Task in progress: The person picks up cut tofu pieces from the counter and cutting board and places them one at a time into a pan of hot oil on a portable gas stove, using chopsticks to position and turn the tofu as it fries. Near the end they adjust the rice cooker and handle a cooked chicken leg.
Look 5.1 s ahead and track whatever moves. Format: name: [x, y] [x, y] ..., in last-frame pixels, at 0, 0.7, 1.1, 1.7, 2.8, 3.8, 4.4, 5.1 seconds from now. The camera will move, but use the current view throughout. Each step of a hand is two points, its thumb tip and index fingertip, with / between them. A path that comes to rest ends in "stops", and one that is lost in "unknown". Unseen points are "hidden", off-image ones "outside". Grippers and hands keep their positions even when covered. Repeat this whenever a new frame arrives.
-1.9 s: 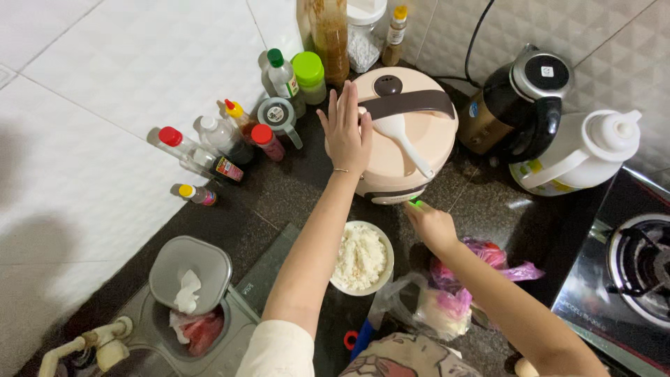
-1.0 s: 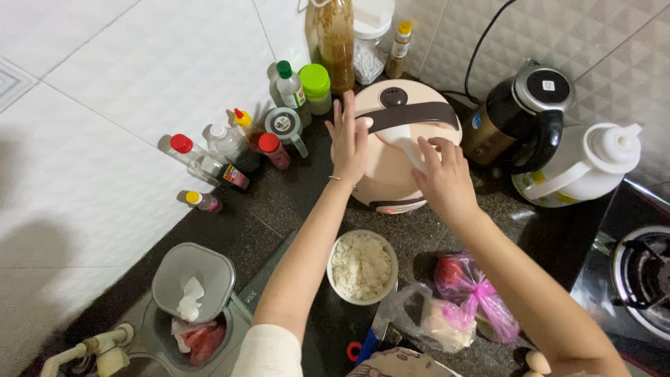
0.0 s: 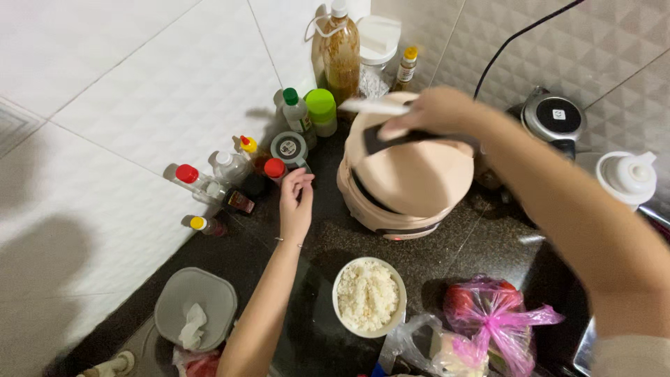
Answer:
white plastic rice paddle: [385, 107] [588, 51] [579, 44] [511, 38] [402, 187] outside hidden hidden
peach rice cooker lid with brown handle: [411, 155] [511, 117] [501, 114] [458, 121] [396, 159] [396, 159] hidden hidden
brown cooked chicken leg: hidden hidden hidden [391, 171] [278, 234] outside outside outside
left hand: [310, 183]/[305, 168] [396, 185]/[398, 184] [393, 183]/[393, 184] [388, 157]/[389, 147] [260, 209]/[259, 199] outside outside outside
right hand: [394, 131]/[415, 125] [584, 47]/[542, 69] [572, 47]/[531, 74] [504, 55]/[488, 87] [417, 175]/[421, 154] outside outside outside

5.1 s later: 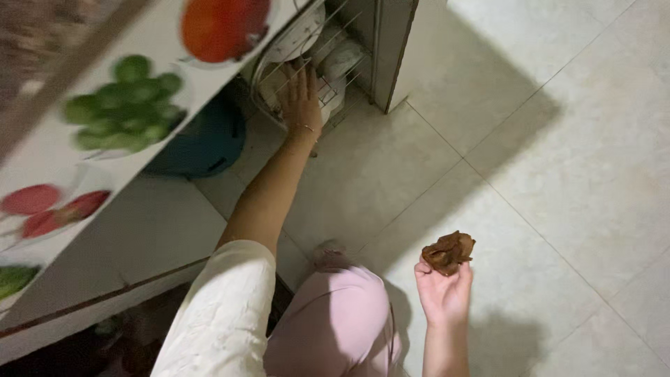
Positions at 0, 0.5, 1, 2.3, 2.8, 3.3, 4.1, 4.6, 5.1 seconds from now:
brown cooked chicken leg: [448, 252] [439, 246] [458, 314] outside outside outside outside hidden hidden
small empty white bowl: [329, 101] [320, 101] [349, 163] outside outside outside hidden hidden hidden
left hand: [310, 96]/[312, 49] [294, 83]/[300, 42] [328, 152]/[338, 105] outside outside outside outside unknown
right hand: [468, 251]/[453, 233] [459, 247]/[442, 231] [482, 323]/[455, 288] outside outside outside outside unknown

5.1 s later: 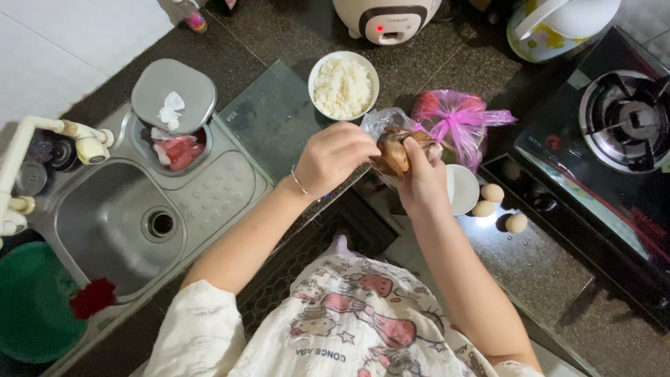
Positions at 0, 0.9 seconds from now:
left hand: [370, 156]/[371, 149] [365, 133]/[374, 136]
right hand: [412, 141]/[407, 135] [441, 147]/[408, 135]

